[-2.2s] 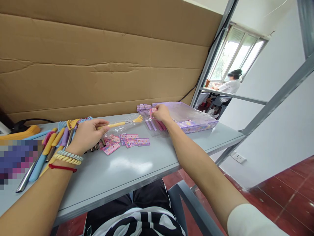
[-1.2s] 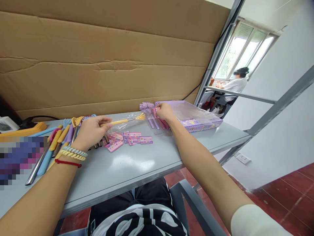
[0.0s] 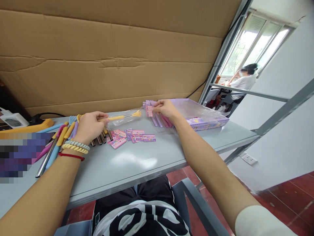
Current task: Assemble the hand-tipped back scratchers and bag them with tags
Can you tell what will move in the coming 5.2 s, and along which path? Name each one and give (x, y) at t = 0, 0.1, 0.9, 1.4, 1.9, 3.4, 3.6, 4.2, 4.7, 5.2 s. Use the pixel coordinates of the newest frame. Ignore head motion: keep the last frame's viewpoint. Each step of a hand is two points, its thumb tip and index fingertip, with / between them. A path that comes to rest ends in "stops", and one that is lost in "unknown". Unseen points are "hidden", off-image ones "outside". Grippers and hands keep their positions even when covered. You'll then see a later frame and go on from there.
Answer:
right hand: (152, 111)/(154, 108) (153, 111)/(154, 108) (158, 111)/(154, 107) (158, 112)/(155, 109) (159, 113)/(155, 110) (158, 113)/(156, 110) stops

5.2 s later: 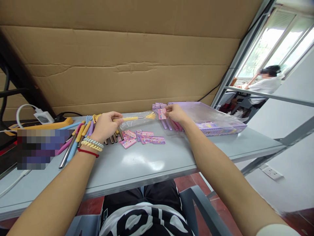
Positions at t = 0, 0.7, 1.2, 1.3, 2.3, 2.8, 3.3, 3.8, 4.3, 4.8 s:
yellow back scratcher in clear bag with pink tag: (141, 117) (141, 117) (141, 118) (141, 118) (141, 118) (141, 119) (142, 118) (145, 119) (142, 115) (140, 108)

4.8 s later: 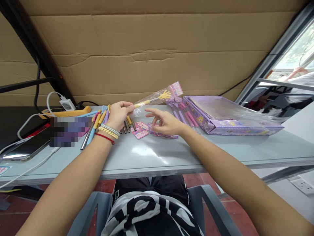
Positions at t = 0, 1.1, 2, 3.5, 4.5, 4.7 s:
yellow back scratcher in clear bag with pink tag: (155, 99) (145, 105) (140, 100) (186, 107) (184, 110) (184, 110)
left hand: (135, 107)/(133, 106) (152, 125)/(149, 119) (153, 120)/(153, 119) (150, 118)/(151, 119) (148, 126)/(144, 127) (149, 127)/(144, 127)
right hand: (152, 127)/(144, 110) (152, 127)/(151, 117) (146, 131)/(159, 128) (190, 117)/(192, 119) (159, 130)/(163, 129) (161, 130)/(163, 129)

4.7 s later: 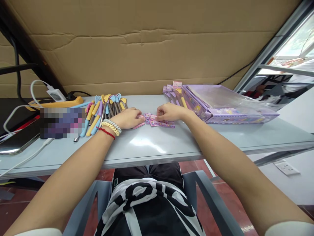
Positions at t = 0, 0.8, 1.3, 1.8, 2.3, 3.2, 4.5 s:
telescopic metal back scratcher with yellow hand tip: hidden hidden hidden (129, 113) (127, 110) (130, 102) (145, 106)
left hand: (145, 118)/(141, 117) (145, 118)/(141, 118) (144, 119)/(141, 117) (127, 103)/(126, 103) (130, 109)/(126, 111) (130, 106)/(126, 111) (142, 107)/(139, 110)
right hand: (158, 120)/(160, 119) (209, 93)/(210, 92) (190, 93)/(189, 94) (157, 113)/(158, 115) (159, 115)/(159, 116) (159, 114)/(158, 115) (154, 102)/(158, 108)

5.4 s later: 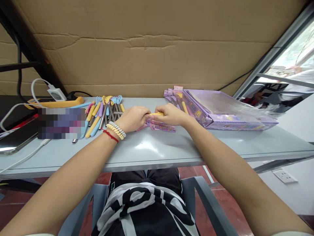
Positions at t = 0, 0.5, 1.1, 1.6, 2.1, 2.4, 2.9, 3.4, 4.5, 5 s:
telescopic metal back scratcher with yellow hand tip: (147, 115) (148, 113) (146, 99) (148, 99) (150, 97) (151, 98) (156, 97) (164, 90) stops
left hand: (146, 115)/(148, 117) (146, 113)/(149, 115) (132, 99)/(134, 101) (138, 101)/(139, 103) (139, 101)/(140, 101) (142, 101)/(143, 103) (144, 101)/(143, 105) (135, 95)/(128, 105) (91, 87)/(94, 98) (84, 86)/(84, 97)
right hand: (149, 118)/(160, 119) (152, 117)/(160, 118) (171, 106)/(174, 105) (174, 95)/(178, 86) (175, 83)/(172, 90) (176, 84)/(178, 90) (184, 78)/(190, 89) (214, 67)/(215, 84) unknown

